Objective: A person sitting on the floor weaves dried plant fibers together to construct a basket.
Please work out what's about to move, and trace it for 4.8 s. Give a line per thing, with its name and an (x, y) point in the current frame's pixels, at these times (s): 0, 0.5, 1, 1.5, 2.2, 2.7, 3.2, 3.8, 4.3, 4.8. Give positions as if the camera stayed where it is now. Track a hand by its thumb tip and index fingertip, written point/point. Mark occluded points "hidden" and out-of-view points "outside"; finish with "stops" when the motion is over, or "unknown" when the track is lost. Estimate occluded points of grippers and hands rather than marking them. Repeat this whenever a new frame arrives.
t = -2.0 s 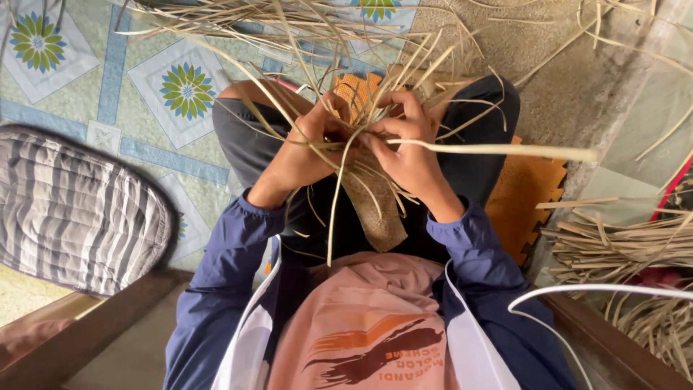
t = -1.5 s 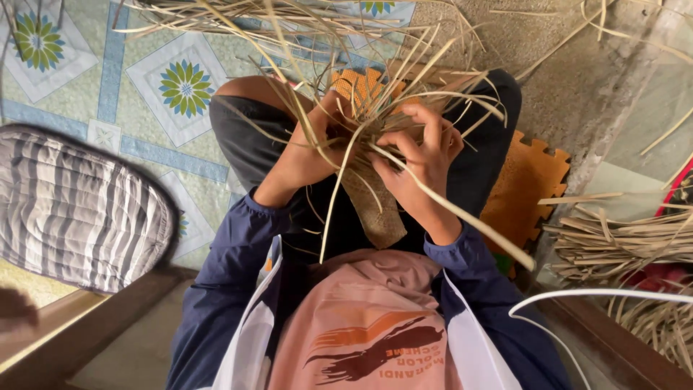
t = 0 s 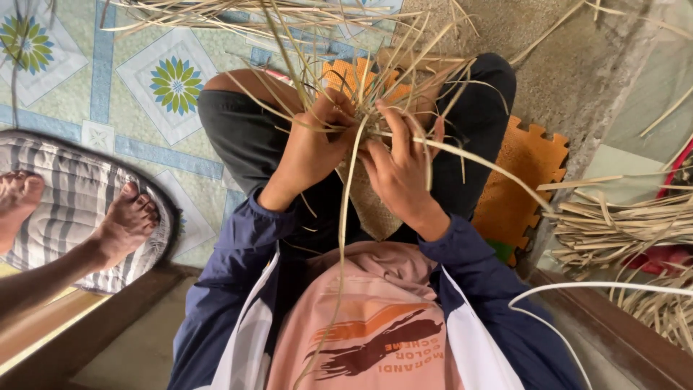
left hand: (359, 134)/(353, 113) (360, 131)/(344, 112) (360, 133)/(345, 113) (365, 139)/(354, 107) (361, 150)/(339, 145) (360, 149)/(358, 142) (352, 144)/(346, 141) (354, 142)/(353, 133) (348, 146)/(352, 137) (352, 145)/(351, 129)
right hand: (354, 144)/(371, 146) (346, 214)/(356, 206) (312, 219)/(317, 191) (389, 231)/(388, 209) (508, 117)/(532, 101) (342, 149)/(342, 150) (368, 127)/(360, 131) (352, 156)/(363, 155) (367, 140)/(368, 145) (356, 139)/(357, 141)

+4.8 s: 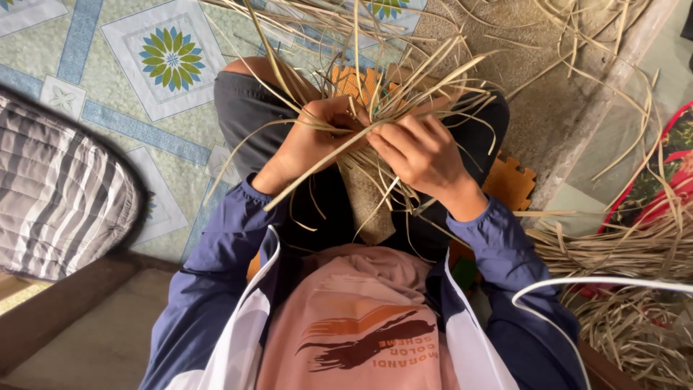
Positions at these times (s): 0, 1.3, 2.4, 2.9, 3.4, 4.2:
left hand: (367, 141)/(368, 126) (365, 141)/(360, 126) (364, 139)/(352, 121) (359, 138)/(346, 120) stops
right hand: (375, 135)/(375, 137) (387, 156)/(393, 160) (368, 138)/(376, 140) (366, 143)/(373, 148) (361, 154)/(359, 153) (373, 142)/(370, 143)

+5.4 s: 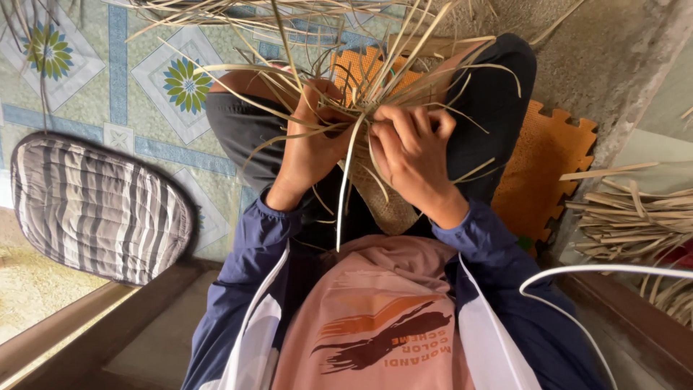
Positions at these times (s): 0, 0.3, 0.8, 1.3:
left hand: (363, 122)/(340, 95) (366, 125)/(345, 97) (363, 124)/(327, 115) (360, 131)/(346, 129)
right hand: (371, 128)/(375, 131) (371, 132)/(378, 145) (416, 139)/(421, 146) (370, 123)/(373, 124)

